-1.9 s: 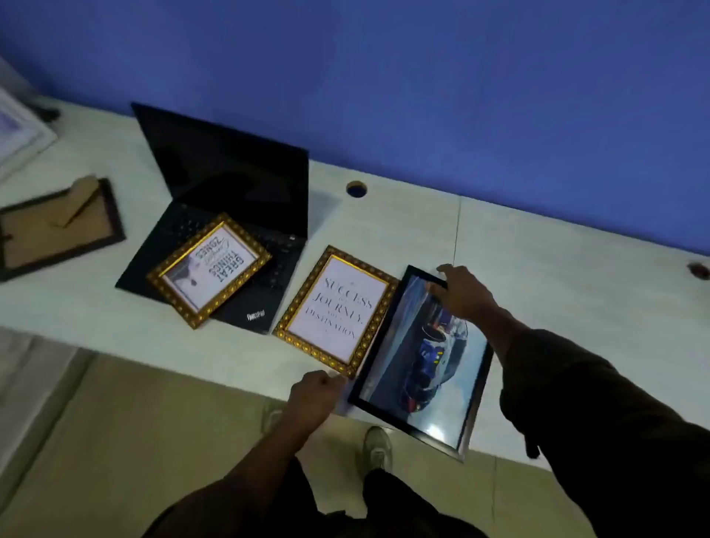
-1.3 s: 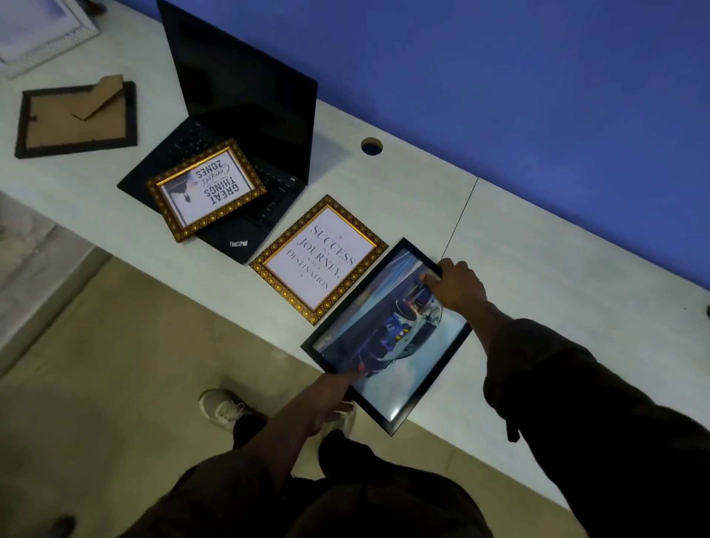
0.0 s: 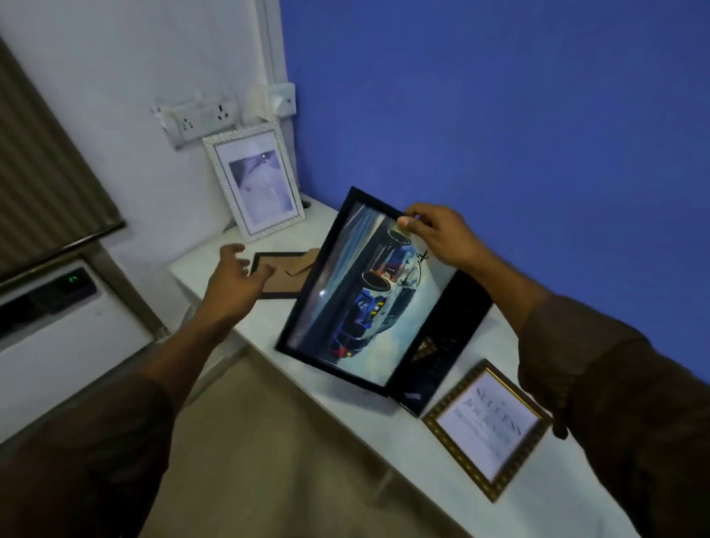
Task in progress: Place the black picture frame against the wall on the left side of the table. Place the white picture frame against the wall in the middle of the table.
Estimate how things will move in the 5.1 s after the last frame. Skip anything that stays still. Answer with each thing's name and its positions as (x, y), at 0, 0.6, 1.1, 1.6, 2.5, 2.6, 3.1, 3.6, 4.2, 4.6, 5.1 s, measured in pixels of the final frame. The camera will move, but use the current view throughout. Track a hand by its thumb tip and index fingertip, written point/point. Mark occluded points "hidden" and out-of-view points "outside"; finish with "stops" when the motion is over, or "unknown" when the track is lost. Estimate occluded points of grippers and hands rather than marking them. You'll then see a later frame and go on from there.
black picture frame with car photo: (369, 294) (311, 217) (318, 149) (341, 150) (370, 205) (371, 209) (371, 215) (371, 212) (378, 211) stops
white patterned picture frame: (256, 183) (256, 183) (256, 183) (256, 183) (256, 183) (256, 183) (256, 183) (256, 183) (256, 183) (256, 183) (264, 200)
left hand: (275, 261)/(247, 247) (258, 158)/(256, 163) (255, 104)/(256, 110) (277, 117)/(278, 126) (323, 175)/(318, 183) (325, 178)/(319, 185) (329, 182)/(322, 187) (333, 181)/(331, 186) (272, 200)/(269, 200) (226, 197)/(221, 201) (235, 204)/(234, 205)
right hand: (400, 218)/(406, 231) (298, 135)/(310, 129) (378, 130)/(390, 132) (395, 141)/(388, 149) (405, 179)/(407, 195) (406, 186)/(407, 201) (403, 202)/(408, 211) (399, 198)/(416, 208) (345, 172)/(358, 171) (294, 168)/(304, 169) (286, 169)/(295, 162)

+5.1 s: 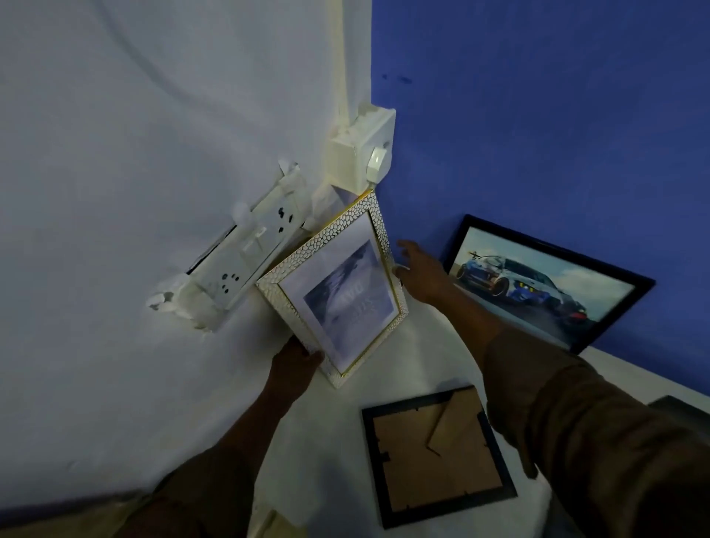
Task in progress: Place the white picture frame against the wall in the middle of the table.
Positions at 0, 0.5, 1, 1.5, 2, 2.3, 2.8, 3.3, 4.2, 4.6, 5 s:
white patterned picture frame: (338, 293) (358, 292) (436, 364) outside outside hidden outside outside outside outside outside
left hand: (323, 354)/(313, 344) (330, 356)/(330, 347) (441, 404)/(418, 422) outside unknown
right hand: (394, 267)/(399, 244) (416, 279)/(416, 267) (651, 379)/(631, 378) unknown

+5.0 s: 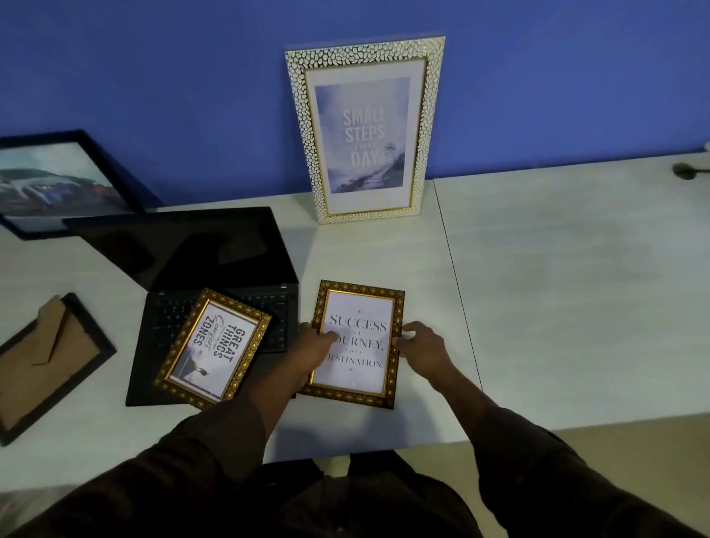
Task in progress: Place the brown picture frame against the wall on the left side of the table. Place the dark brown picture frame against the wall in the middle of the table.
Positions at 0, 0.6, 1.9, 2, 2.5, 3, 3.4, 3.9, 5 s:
brown-gold 'Success is a journey' frame: (354, 343) (343, 349) outside outside outside outside outside outside outside
dark brown 'Stay focused' frame: (47, 366) (47, 366) (47, 366) (47, 366) (47, 366) (47, 366) (47, 366) (47, 366) outside
left hand: (338, 333)/(318, 332) (277, 359)/(279, 357) outside outside outside outside outside outside outside
right hand: (394, 339)/(399, 335) (376, 334)/(371, 343) outside outside outside outside outside outside/(7, 283) outside/(12, 344)

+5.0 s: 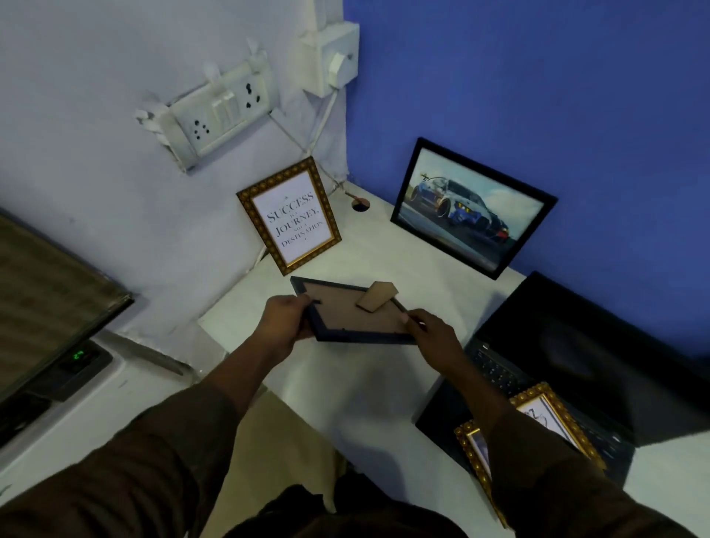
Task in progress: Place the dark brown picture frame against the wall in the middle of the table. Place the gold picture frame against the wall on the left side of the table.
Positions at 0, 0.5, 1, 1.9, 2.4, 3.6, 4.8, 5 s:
dark brown 'Stay focused' frame: (355, 313) (377, 326) (564, 477) outside outside outside stops
small gold 'Great things' frame: (530, 444) (530, 444) (530, 444) (530, 444) (530, 444) (530, 444) (529, 447) (515, 439)
left hand: (313, 297)/(317, 305) (322, 304)/(336, 325) (443, 436)/(447, 469) outside outside outside (536, 434)/(513, 443) (502, 398)/(485, 399)
right hand: (407, 318)/(402, 320) (426, 380)/(422, 363) outside outside outside outside (556, 480)/(561, 466) (562, 472)/(558, 457)

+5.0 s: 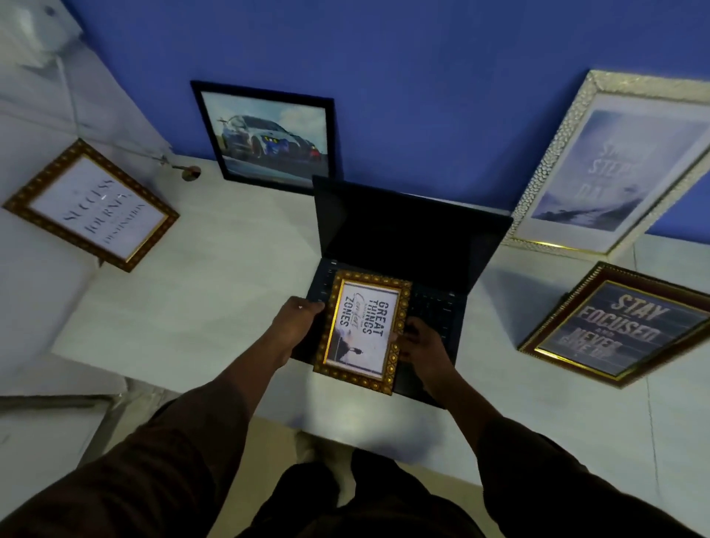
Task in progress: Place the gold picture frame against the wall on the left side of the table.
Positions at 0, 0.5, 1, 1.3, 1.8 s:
small gold 'Great things' frame: (362, 331) (281, 313) (196, 262) (184, 257) (194, 243)
left hand: (322, 301)/(318, 307) (224, 270)/(227, 297) (108, 264)/(137, 269) (95, 248)/(153, 253) (112, 224)/(146, 223)
right hand: (392, 339)/(392, 329) (300, 271)/(297, 275) (234, 226)/(222, 237) (206, 207)/(200, 223) (215, 201)/(209, 212)

